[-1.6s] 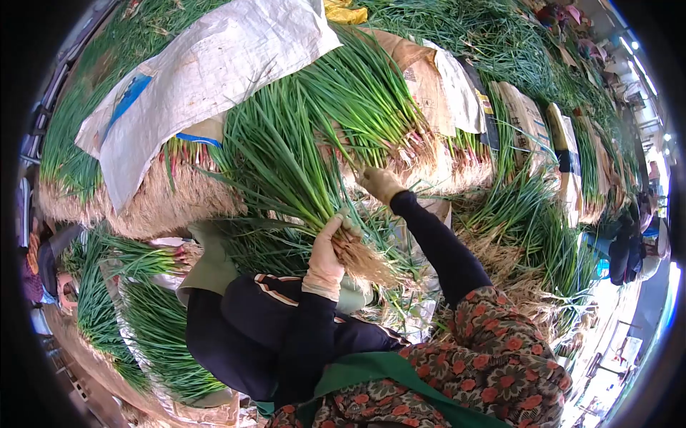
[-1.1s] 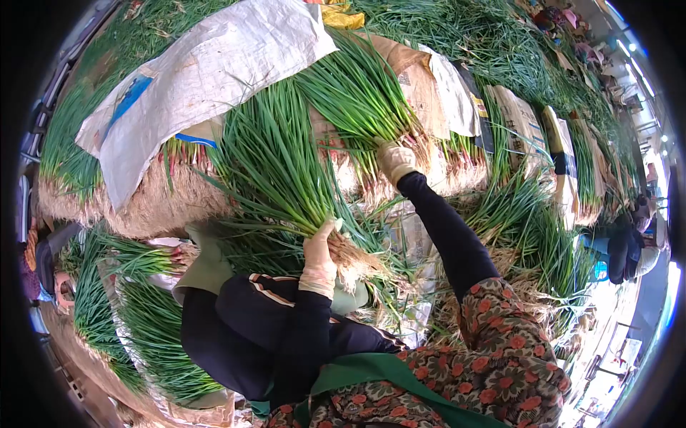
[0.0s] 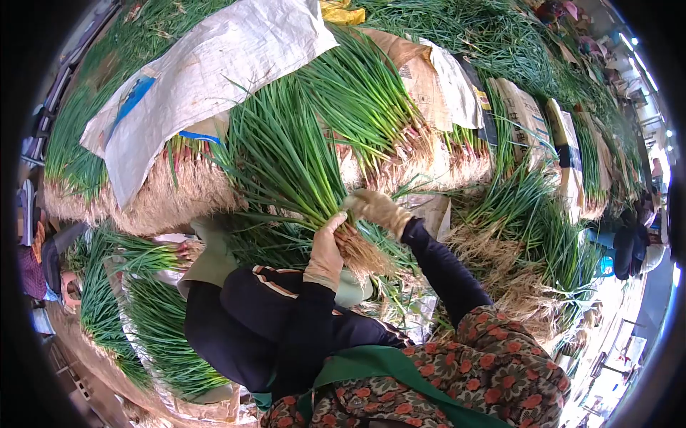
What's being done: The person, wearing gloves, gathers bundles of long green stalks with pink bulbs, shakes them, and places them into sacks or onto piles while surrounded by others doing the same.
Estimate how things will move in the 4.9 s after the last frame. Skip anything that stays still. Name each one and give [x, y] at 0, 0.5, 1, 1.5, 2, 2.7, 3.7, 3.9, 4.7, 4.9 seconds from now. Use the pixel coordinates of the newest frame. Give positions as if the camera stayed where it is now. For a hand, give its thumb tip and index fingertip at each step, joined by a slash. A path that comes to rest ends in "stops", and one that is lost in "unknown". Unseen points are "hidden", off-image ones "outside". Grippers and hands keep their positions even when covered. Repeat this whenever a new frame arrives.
bunch of green onions: [313, 193] [314, 195] [311, 189] [313, 186] [318, 190] [316, 196] [315, 191] [322, 190] [327, 222] [320, 217]
left hand: [340, 216]/[347, 213] [342, 218]/[348, 210] [337, 213]/[349, 203] [338, 209]/[348, 203] [346, 207]/[355, 204] [347, 222]/[353, 228] [344, 213]/[354, 208] [347, 214]/[358, 211] [356, 247]/[362, 249] [345, 240]/[351, 240]
right hand: [349, 206]/[347, 200] [343, 192]/[341, 198] [378, 156]/[378, 153] [393, 146]/[400, 142] [394, 203]/[389, 201] [353, 195]/[358, 195] [383, 200]/[379, 185] [410, 214]/[402, 203] [374, 245]/[364, 237] [363, 203]/[359, 211]

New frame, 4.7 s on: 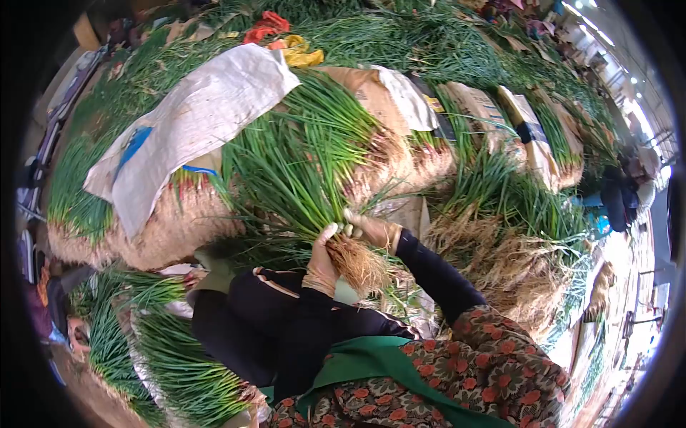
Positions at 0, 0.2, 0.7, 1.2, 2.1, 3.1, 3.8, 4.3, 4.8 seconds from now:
bunch of green onions: [309, 209] [303, 208] [282, 202] [295, 198] [299, 201] [299, 195] [295, 199] [302, 196] [299, 194]
left hand: [335, 226]/[341, 228] [326, 224]/[332, 224] [297, 220]/[306, 209] [321, 210]/[328, 206] [321, 214]/[328, 211] [328, 208]/[334, 209] [319, 211]/[328, 206] [328, 207]/[337, 205] [318, 210]/[327, 206]
right hand: [350, 222]/[343, 223] [338, 198]/[336, 205] [371, 231]/[364, 223] [354, 196]/[347, 185] [344, 201]/[346, 197] [420, 165]/[415, 163] [388, 161]/[382, 155] [349, 226]/[346, 222] [341, 235]/[343, 234]

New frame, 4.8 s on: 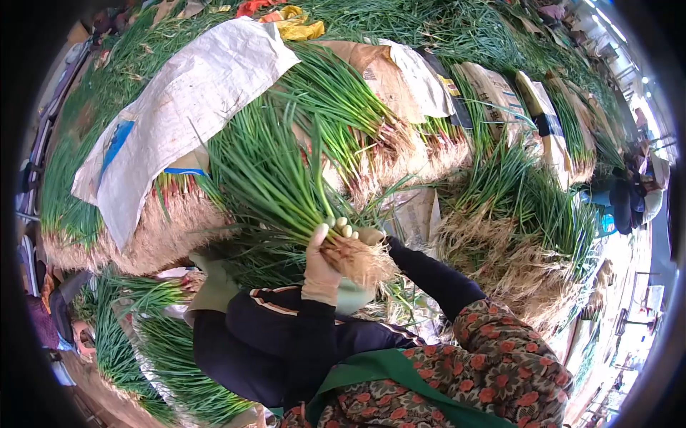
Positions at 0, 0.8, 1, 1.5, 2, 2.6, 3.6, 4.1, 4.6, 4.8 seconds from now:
bunch of green onions: [298, 209] [302, 205] [300, 206] [311, 225] [307, 227] [315, 239] [309, 232] [308, 216] stops
left hand: [322, 227]/[332, 221] [330, 220]/[341, 218] [329, 220]/[342, 219] [344, 241]/[353, 240] [340, 246]/[348, 243] [349, 260]/[354, 259] [326, 257]/[337, 257] [331, 241]/[343, 234] stops
right hand: [346, 237]/[348, 236] [351, 226]/[342, 224] [392, 215]/[384, 209] [371, 248]/[361, 240] [553, 220]/[557, 212] [355, 245]/[349, 242] [351, 258]/[353, 253] [388, 212]/[386, 206] [359, 230]/[347, 235] [337, 214]/[332, 225]

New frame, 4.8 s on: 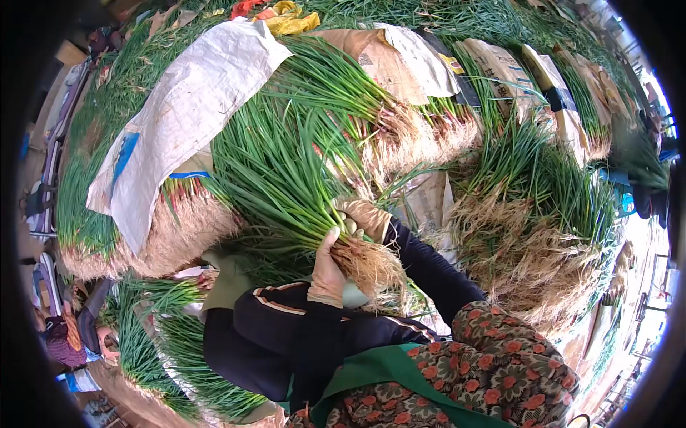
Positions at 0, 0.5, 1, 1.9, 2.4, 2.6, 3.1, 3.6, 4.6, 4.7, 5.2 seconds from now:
bunch of green onions: [308, 209] [297, 207] [304, 203] [299, 205] [300, 208] [301, 209] [293, 210] [301, 202] [308, 205] [314, 203] [280, 215]
left hand: [333, 229]/[345, 227] [324, 223]/[337, 213] [329, 219]/[343, 215] [332, 226]/[344, 224] [327, 228]/[340, 232] [315, 226]/[329, 227] [306, 235]/[319, 223] [328, 221]/[341, 219] [341, 226]/[353, 222] [333, 228]/[346, 226] [312, 232]/[318, 227]
right hand: [337, 205]/[333, 216] [347, 184]/[347, 176] [361, 218]/[352, 218] [332, 206]/[335, 202] [331, 200]/[333, 199] [347, 209]/[346, 206] [346, 175]/[347, 175] [347, 187]/[341, 189] [402, 178]/[403, 175] [485, 170]/[484, 161] [575, 222]/[581, 210]

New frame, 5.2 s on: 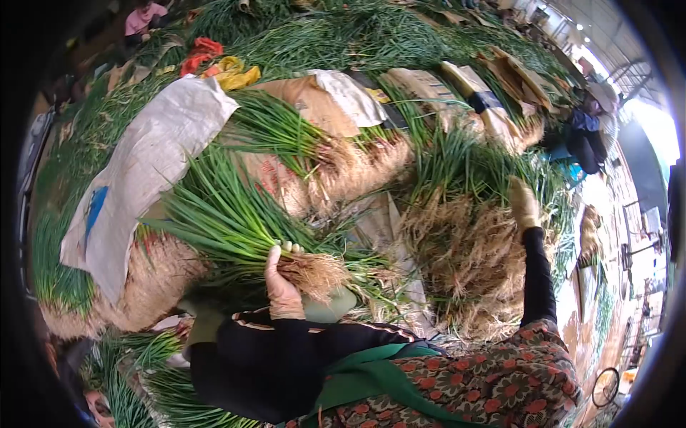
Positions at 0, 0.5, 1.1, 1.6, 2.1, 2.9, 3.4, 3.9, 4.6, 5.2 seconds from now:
bunch of green onions: [247, 238] [249, 227] [251, 229] [255, 229] [244, 226] [257, 228] [255, 227] [253, 228] [248, 229] [256, 227]
left hand: [275, 248]/[279, 244] [271, 240]/[278, 236] [272, 240]/[281, 235] [273, 242]/[284, 235] [254, 246]/[265, 231] [278, 238]/[291, 238] [273, 239]/[285, 233] [269, 240]/[283, 240] [263, 241]/[277, 233] [278, 235]/[291, 231]
right hand: [510, 193]/[513, 181] [316, 157]/[316, 145] [302, 188]/[303, 189] [290, 219]/[287, 222] [322, 254]/[321, 250] [280, 219]/[281, 223] [293, 224]/[297, 226] [290, 212]/[295, 210] [318, 234]/[316, 228] [314, 245]/[307, 241]

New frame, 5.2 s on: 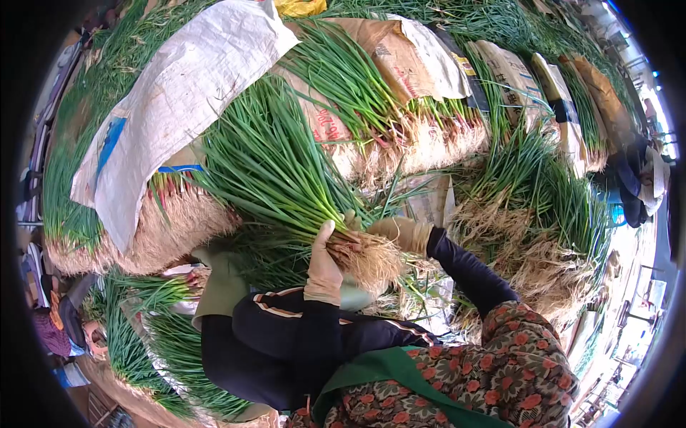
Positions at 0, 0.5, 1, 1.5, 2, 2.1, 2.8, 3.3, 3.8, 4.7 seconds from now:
bunch of green onions: [303, 203] [296, 209] [274, 223] [261, 232] [289, 207] [290, 205] [274, 253] [282, 268] [282, 267] [278, 251]
left hand: [330, 221]/[346, 217] [303, 232]/[327, 219] [268, 253]/[291, 232] [263, 266]/[281, 239] [306, 228]/[324, 217] [308, 230]/[324, 220] [306, 270]/[335, 270] [310, 283]/[337, 281] [305, 280]/[329, 282] [305, 275]/[327, 280]
right hand: [368, 235]/[361, 227] [347, 232]/[346, 234] [339, 219]/[343, 213] [307, 209]/[313, 207] [370, 150]/[374, 143] [356, 170]/[357, 164] [588, 245]/[594, 234] [340, 244]/[336, 232] [342, 226]/[339, 222] [334, 234]/[324, 221]

